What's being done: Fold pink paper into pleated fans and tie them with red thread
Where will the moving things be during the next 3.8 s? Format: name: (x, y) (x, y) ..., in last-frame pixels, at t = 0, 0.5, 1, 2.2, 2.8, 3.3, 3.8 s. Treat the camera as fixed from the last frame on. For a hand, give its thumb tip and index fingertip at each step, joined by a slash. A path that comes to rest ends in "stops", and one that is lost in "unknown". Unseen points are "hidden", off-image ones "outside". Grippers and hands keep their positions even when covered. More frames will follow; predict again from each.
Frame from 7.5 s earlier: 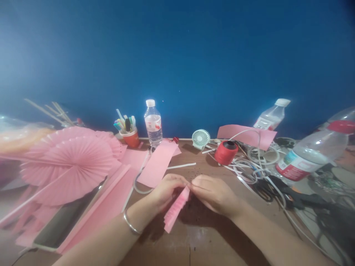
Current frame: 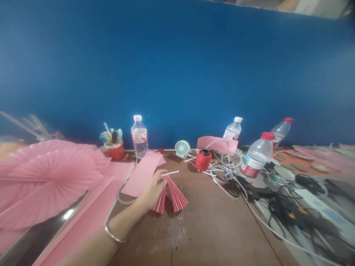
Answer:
pleated pink paper strip: (170, 194) (172, 198) (173, 206) stops
red thread spool: (203, 160) (203, 161) (204, 155) (155, 165) (154, 168) (178, 185) (169, 175)
left hand: (168, 178)/(169, 174) (170, 186)/(172, 181) (167, 189)/(172, 181) (146, 170)/(165, 171) (150, 174)/(167, 174) (166, 181)/(176, 181) (161, 181)/(168, 176)

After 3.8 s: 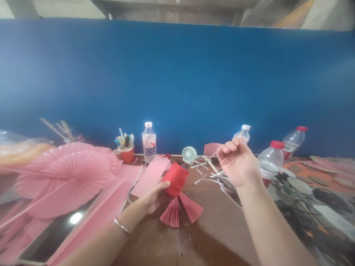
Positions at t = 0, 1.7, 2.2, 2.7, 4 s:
red thread spool: (175, 180) (134, 158) (128, 151) (138, 156) (141, 157)
black-handled scissors: (238, 196) (238, 196) (238, 196) (234, 194) (234, 172)
left hand: (169, 184)/(176, 179) (126, 158)/(141, 153) (118, 152)/(132, 144) (130, 157)/(145, 150) (134, 156)/(147, 151)
right hand: (240, 137)/(239, 146) (309, 154)/(302, 158) (259, 176)/(266, 182) (243, 196)/(239, 193) (234, 174)/(228, 177)

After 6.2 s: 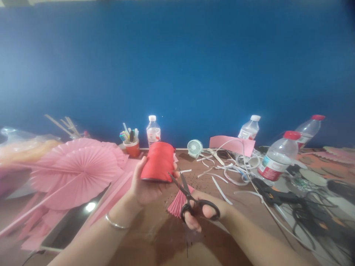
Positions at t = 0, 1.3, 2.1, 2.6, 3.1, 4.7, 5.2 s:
red thread spool: (159, 163) (162, 163) (164, 163) (171, 171) (173, 174) (170, 168) (165, 162)
black-handled scissors: (190, 198) (194, 182) (202, 182) (202, 182) (204, 180) (208, 176) (208, 176)
left hand: (148, 156)/(173, 158) (149, 159)/(176, 163) (153, 159)/(175, 165) (162, 167)/(174, 183) (163, 170)/(175, 183) (166, 167)/(171, 172) (172, 167)/(164, 153)
right hand: (210, 213)/(197, 226) (193, 194)/(200, 197) (214, 192)/(204, 204) (220, 190)/(203, 204) (221, 185)/(209, 199) (184, 184)/(191, 197) (335, 126)/(333, 137)

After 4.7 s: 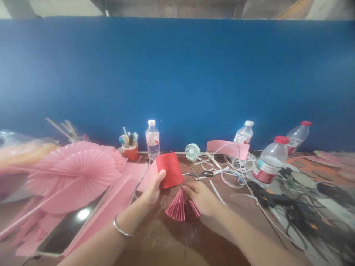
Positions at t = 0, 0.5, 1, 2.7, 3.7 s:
red thread spool: (169, 170) (164, 164) (177, 162) stops
left hand: (165, 169)/(169, 174) (171, 170)/(163, 156) (181, 167)/(175, 156) (184, 178)/(185, 185) (180, 178)/(180, 183)
right hand: (182, 186)/(188, 199) (315, 132)/(313, 141) (346, 118)/(340, 146) (182, 176)/(183, 181) (180, 173)/(180, 178)

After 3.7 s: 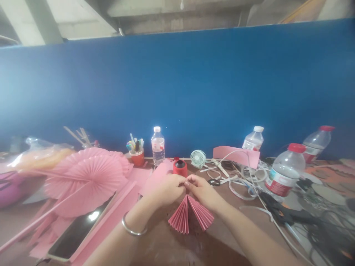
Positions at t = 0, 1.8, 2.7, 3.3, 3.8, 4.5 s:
pleated pink paper strip: (189, 212) (200, 199) (196, 186) (195, 187) (200, 186) (198, 189)
right hand: (184, 182)/(185, 187) (192, 191)/(192, 195) (196, 183)/(196, 186) (194, 184)/(193, 181) (197, 182)/(200, 188) (196, 186)/(201, 192)

